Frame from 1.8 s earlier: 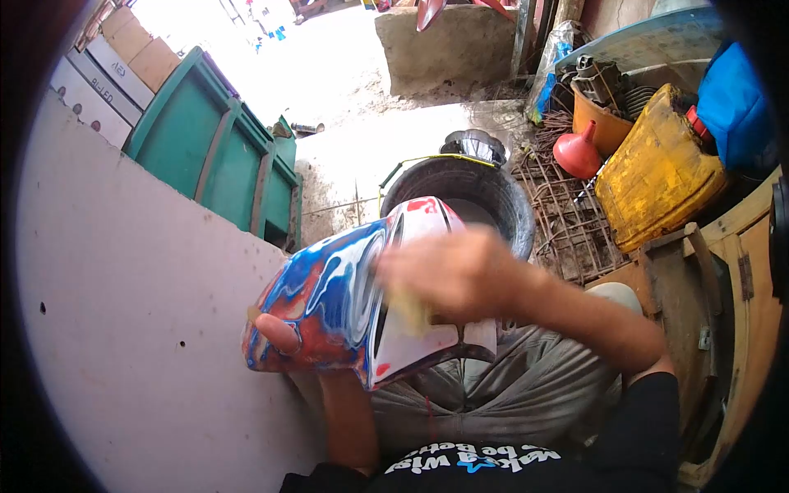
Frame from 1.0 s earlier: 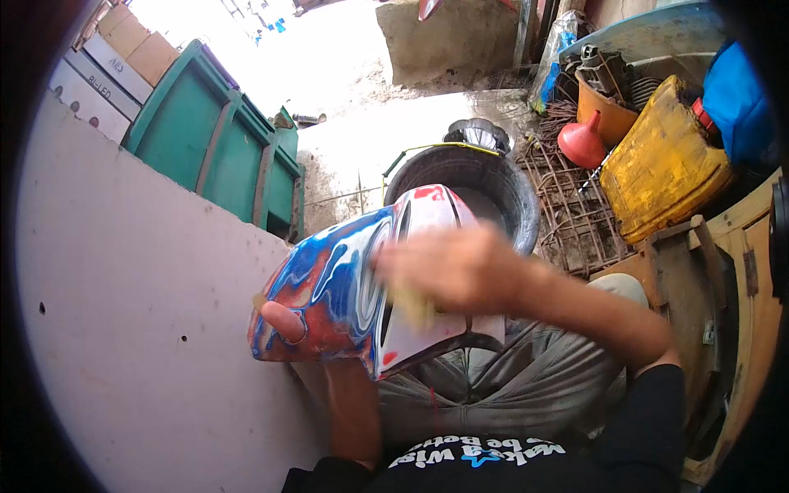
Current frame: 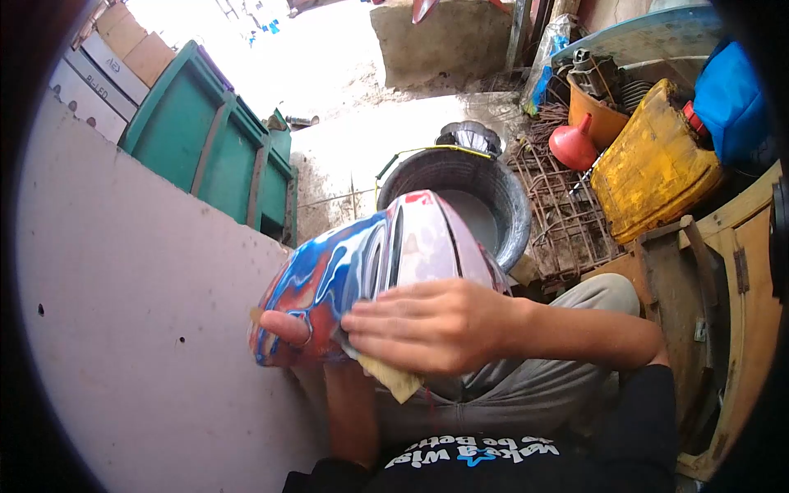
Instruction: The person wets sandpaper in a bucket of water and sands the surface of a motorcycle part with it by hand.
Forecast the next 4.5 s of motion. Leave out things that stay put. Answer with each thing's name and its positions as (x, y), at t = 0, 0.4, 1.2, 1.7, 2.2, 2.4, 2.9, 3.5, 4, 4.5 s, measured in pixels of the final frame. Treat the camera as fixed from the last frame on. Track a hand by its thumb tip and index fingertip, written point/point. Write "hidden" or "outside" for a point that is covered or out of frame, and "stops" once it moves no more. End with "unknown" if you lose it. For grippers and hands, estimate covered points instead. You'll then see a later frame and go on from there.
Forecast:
blue, red and white motorcycle fairing: (370, 286) (369, 269) (370, 283) (382, 283) (384, 277) (384, 301) (375, 293) (370, 285) (366, 292) (371, 293)
sandpaper with yellow pad: (385, 372) (376, 337) (390, 372) (388, 371) (386, 362) (395, 293) (407, 275) (392, 371) (399, 315) (401, 307)
left hand: (240, 326)/(310, 246) (249, 324)/(305, 261) (256, 313)/(324, 243) (253, 313)/(337, 245) (265, 312)/(359, 243) (273, 320)/(349, 242) (247, 316)/(316, 238) (254, 316)/(316, 239) (249, 308)/(303, 246) (254, 316)/(305, 245)
right hand: (391, 351)/(362, 334) (380, 318)/(353, 298) (395, 320)/(370, 305) (396, 350)/(369, 334) (391, 336)/(365, 314) (405, 280)/(379, 259) (411, 267)/(389, 248) (406, 291)/(386, 276) (400, 293)/(382, 275) (400, 310)/(379, 293)

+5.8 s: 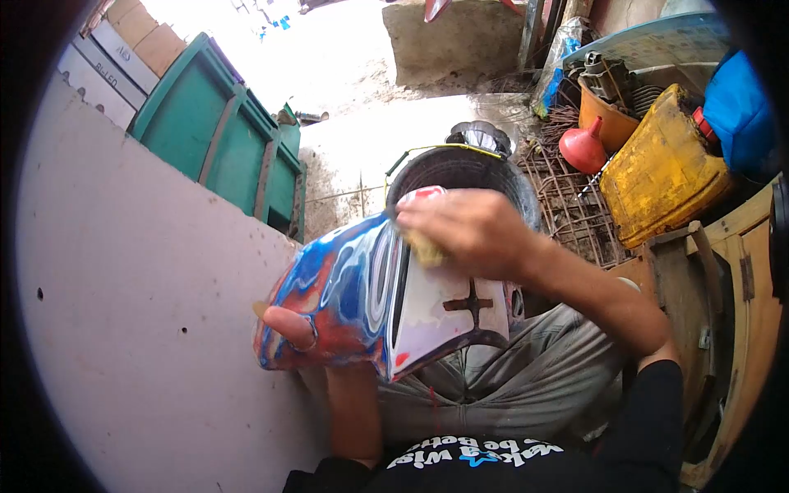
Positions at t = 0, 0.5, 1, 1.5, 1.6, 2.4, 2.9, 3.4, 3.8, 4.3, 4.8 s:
blue, red and white motorcycle fairing: (381, 291) (379, 289) (378, 286) (379, 282) (382, 288) (376, 283) (378, 280) (376, 275) (375, 280) (377, 278) (381, 277)
sandpaper with yellow pad: (422, 246) (419, 244) (412, 295) (404, 370) (419, 238) (415, 293) (397, 361) (391, 358) (416, 278) (410, 328) (398, 366)
left hand: (251, 320)/(336, 232) (260, 309)/(320, 235) (244, 312)/(317, 245) (243, 311)/(336, 245) (256, 312)/(325, 236) (262, 301)/(309, 236) (259, 297)/(293, 249) (250, 298)/(334, 237) (257, 288)/(327, 231) (259, 294)/(332, 243) (255, 297)/(328, 236)
right hand: (423, 247)/(409, 222) (424, 247)/(405, 222) (415, 276)/(396, 260) (406, 333)/(383, 322) (418, 273)/(402, 253) (419, 282)/(398, 260) (409, 304)/(385, 290) (401, 338)/(373, 326) (422, 268)/(402, 249) (416, 302)/(392, 280) (407, 324)/(382, 307)

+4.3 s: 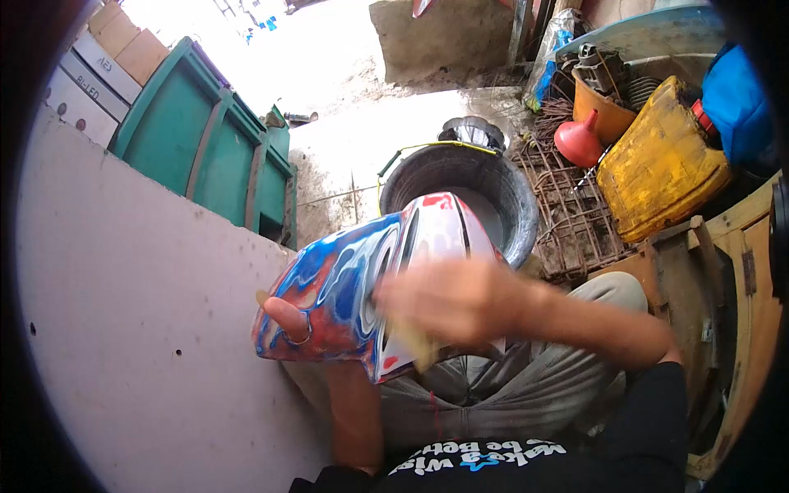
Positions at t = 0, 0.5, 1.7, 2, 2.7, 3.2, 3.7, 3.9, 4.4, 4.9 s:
sandpaper with yellow pad: (412, 340) (401, 380) (426, 254) (428, 247) (409, 392) (408, 386) (417, 312) (426, 259) (419, 308) (412, 374)
left hand: (252, 309)/(326, 253) (248, 314)/(320, 245) (253, 318)/(318, 244) (247, 321)/(325, 247) (251, 317)/(310, 267) (250, 311)/(308, 253) (249, 317)/(316, 253) (247, 310)/(306, 259) (255, 317)/(304, 258) (248, 308)/(300, 252)
right hand: (416, 312)/(391, 292) (408, 336)/(382, 321) (429, 257)/(414, 238) (428, 276)/(416, 260) (418, 313)/(401, 292) (415, 359)/(392, 344) (418, 287)/(400, 271) (428, 288)/(408, 269) (425, 292)/(411, 272) (413, 373)/(393, 357)

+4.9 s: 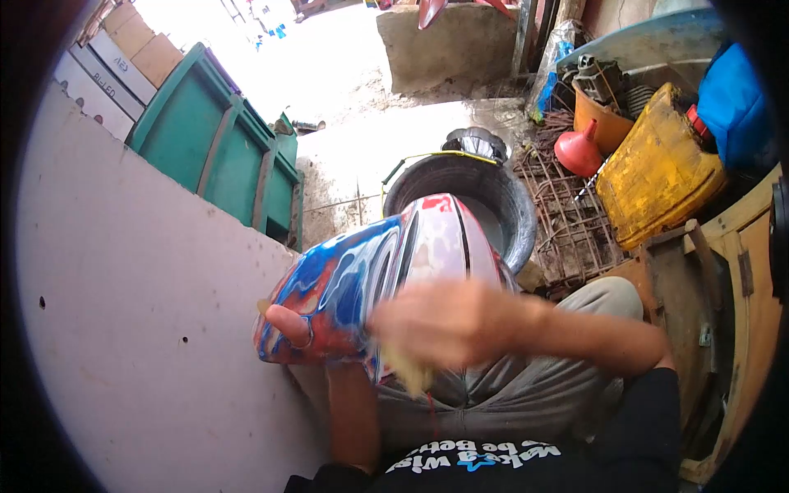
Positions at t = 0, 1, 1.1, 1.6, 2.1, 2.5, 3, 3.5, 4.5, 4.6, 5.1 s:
sandpaper with yellow pad: (406, 366) (405, 371) (413, 327) (404, 383) (401, 386) (422, 262) (414, 328) (407, 377) (403, 364) (409, 344) (403, 387)
left hand: (254, 300)/(305, 252) (267, 305)/(333, 247) (259, 303)/(317, 246) (254, 300)/(318, 254) (257, 299)/(320, 250) (261, 312)/(305, 255) (253, 308)/(303, 255) (254, 313)/(310, 252) (263, 308)/(308, 256) (259, 311)/(316, 263) (266, 300)/(295, 266)
right hand: (406, 365)/(387, 348) (412, 347)/(385, 330) (424, 284)/(403, 263) (402, 366)/(382, 348) (410, 364)/(382, 347) (427, 261)/(414, 238) (413, 307)/(392, 293) (412, 320)/(388, 305) (408, 330)/(383, 316) (411, 317)/(387, 299) (413, 337)/(391, 318)

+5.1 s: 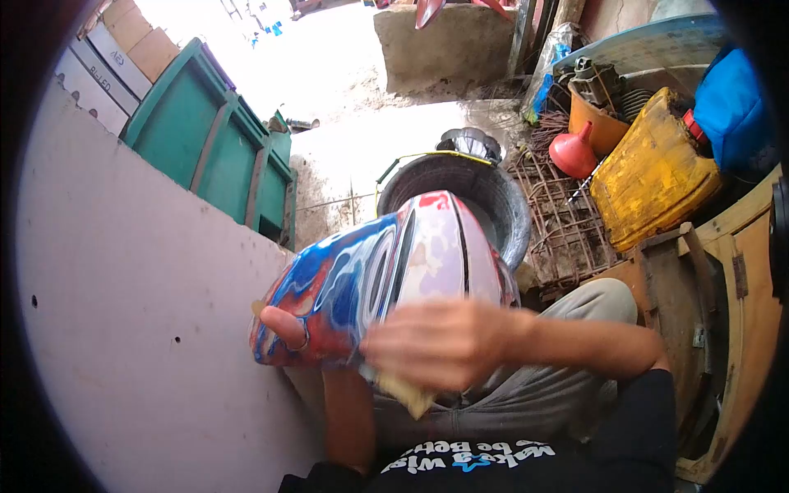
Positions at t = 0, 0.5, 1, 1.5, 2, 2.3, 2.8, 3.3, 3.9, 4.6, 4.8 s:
sandpaper with yellow pad: (399, 388) (399, 382) (401, 339) (410, 294) (420, 255) (412, 283) (413, 264) (401, 271) (381, 386) (410, 285) (407, 330)
left hand: (260, 299)/(288, 265) (243, 313)/(326, 247) (256, 315)/(308, 249) (260, 317)/(321, 244) (259, 314)/(328, 239) (258, 313)/(330, 245) (249, 322)/(315, 247) (251, 334)/(327, 248) (273, 325)/(343, 248) (250, 318)/(316, 261) (251, 310)/(298, 252)
right hand: (408, 337)/(387, 318) (404, 323)/(387, 304) (404, 318)/(388, 300) (412, 289)/(396, 264) (417, 292)/(399, 269) (412, 316)/(397, 295) (410, 290)/(396, 266) (399, 300)/(375, 264) (394, 330)/(366, 303) (409, 313)/(389, 289) (416, 289)/(397, 267)

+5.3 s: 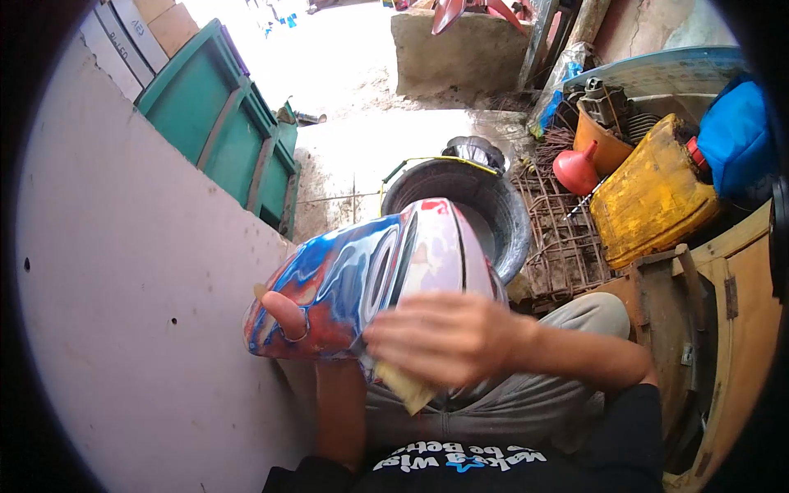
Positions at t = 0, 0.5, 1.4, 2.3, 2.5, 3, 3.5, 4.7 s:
sandpaper with yellow pad: (399, 382) (397, 387) (402, 391) (414, 343) (402, 383) (415, 324) (428, 267) (398, 381)
left hand: (249, 301)/(324, 245) (257, 290)/(317, 266) (251, 303)/(299, 245) (244, 296)/(314, 249) (255, 297)/(335, 256) (269, 296)/(333, 235) (269, 292)/(320, 242) (258, 292)/(338, 231)
right hand: (410, 319)/(396, 301) (403, 364)/(377, 349) (412, 342)/(396, 328) (425, 293)/(413, 271) (405, 354)/(396, 341) (417, 306)/(403, 287) (428, 278)/(422, 262) (406, 353)/(382, 336)

